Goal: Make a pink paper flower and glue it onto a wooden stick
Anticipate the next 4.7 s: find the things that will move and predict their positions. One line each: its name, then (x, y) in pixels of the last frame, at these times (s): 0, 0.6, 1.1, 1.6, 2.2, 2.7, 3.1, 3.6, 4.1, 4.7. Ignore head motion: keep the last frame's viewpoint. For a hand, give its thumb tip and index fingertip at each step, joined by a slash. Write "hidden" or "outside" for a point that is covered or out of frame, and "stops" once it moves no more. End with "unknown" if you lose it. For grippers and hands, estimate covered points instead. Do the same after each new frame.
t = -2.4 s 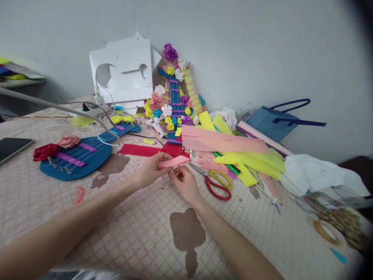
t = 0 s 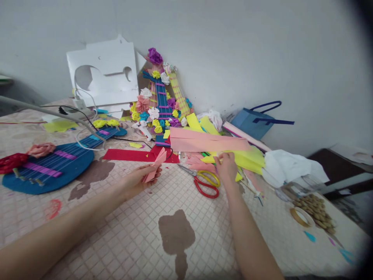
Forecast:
pink folded paper flower: (156, 165) (157, 168) (164, 177) (159, 184) (167, 179) (167, 180) (165, 176) (163, 176) (165, 176) (162, 175)
small white coil of string: hidden (222, 158) (234, 168) stops
left hand: (159, 167)/(159, 167) (158, 164)/(163, 169) (165, 176)/(166, 180) (165, 178)/(166, 183) (166, 179)/(160, 184) (167, 182)/(159, 188) (163, 177)/(161, 180) (160, 179)/(161, 176) (165, 179)/(161, 181) (161, 171)/(157, 180)
right hand: (216, 158)/(218, 158) (214, 156)/(214, 158) (169, 168)/(171, 173) (171, 177)/(167, 174) (171, 179)/(166, 172) (169, 180)/(166, 174) (166, 181)/(166, 170) (170, 178)/(168, 179) (170, 178)/(168, 177) (170, 176)/(168, 173)

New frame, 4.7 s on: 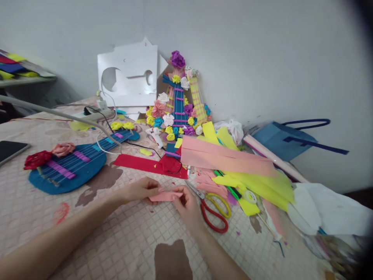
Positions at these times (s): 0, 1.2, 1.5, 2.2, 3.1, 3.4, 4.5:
pink folded paper flower: (166, 196) (163, 195) (164, 193) (162, 188) (159, 192) (164, 190) (164, 196)
left hand: (166, 192)/(161, 200) (167, 195)/(165, 194) (166, 192)/(168, 190) (163, 187)/(164, 188) (162, 192)/(162, 192) (162, 191)/(162, 190) (159, 204)/(162, 202)
right hand: (174, 197)/(173, 193) (175, 196)/(178, 186) (170, 201)/(171, 186) (173, 191)/(170, 184) (162, 202)/(162, 188) (170, 194)/(166, 191) (169, 199)/(165, 197)

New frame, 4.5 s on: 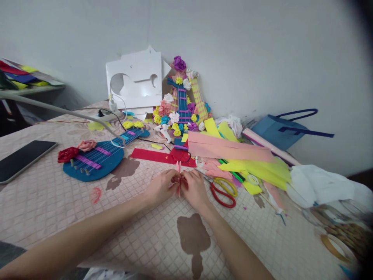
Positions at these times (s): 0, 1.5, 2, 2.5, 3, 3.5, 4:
pink folded paper flower: (180, 179) (178, 185) stops
left hand: (176, 184)/(179, 182) (175, 183)/(177, 179) (175, 184)/(175, 184) (173, 185)/(171, 187) (173, 186)/(172, 189) stops
right hand: (184, 182)/(180, 180) (181, 184)/(179, 185) (180, 185)/(178, 186) (179, 187)/(178, 188) (179, 186)/(178, 190) (177, 190)/(177, 190) (180, 187)/(180, 190)

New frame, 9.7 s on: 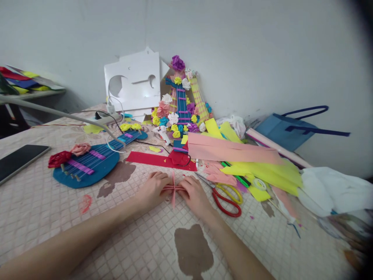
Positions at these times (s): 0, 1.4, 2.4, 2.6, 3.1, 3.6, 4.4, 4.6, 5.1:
thin wooden stick: (278, 209) hidden hidden hidden (280, 203) (287, 203) (206, 163) (207, 165) (210, 181)
small white coil of string: (260, 184) (254, 178) (262, 183) (261, 183) (261, 183) hidden hidden hidden hidden
left hand: (168, 190)/(171, 189) (169, 187)/(173, 187) (171, 187)/(173, 189) (170, 187)/(173, 189) (169, 188)/(172, 190) (169, 188)/(171, 190) (167, 187)/(169, 181) (167, 187)/(169, 181) (165, 186)/(166, 187)
right hand: (179, 191)/(178, 190) (252, 176)/(252, 180) (268, 190)/(266, 190) (271, 203)/(271, 203) (279, 205)/(280, 208) (300, 213)/(294, 207) (212, 169)/(210, 165) (211, 173)/(207, 168) (209, 179)/(202, 177)

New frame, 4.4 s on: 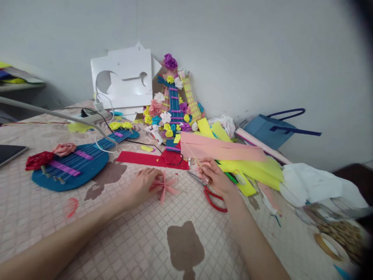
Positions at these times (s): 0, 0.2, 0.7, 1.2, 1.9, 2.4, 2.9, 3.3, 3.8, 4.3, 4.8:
thin wooden stick: (197, 161) (197, 163) (199, 178) (232, 173) (241, 168) (184, 186) (183, 187) (183, 188) (183, 188) (183, 189) (186, 184)
small white coil of string: hidden hidden hidden hidden (238, 170) (223, 172) stops
left hand: (159, 186)/(161, 180) (159, 186)/(161, 180) (157, 185)/(159, 186) (159, 187)/(162, 185) (159, 186)/(161, 187) (160, 186)/(161, 184) (162, 185)/(164, 188) (161, 187)/(161, 186) (162, 187)/(163, 187) (163, 186)/(162, 189) (162, 189)/(164, 183)
right hand: (203, 167)/(201, 163) (202, 171)/(199, 166) (200, 177)/(194, 175) (226, 173)/(229, 170) (238, 175)/(240, 174) (178, 185)/(177, 187) (170, 188)/(171, 189) (174, 187)/(173, 188) (171, 188)/(171, 187) (172, 187)/(171, 189) (179, 184)/(177, 185)

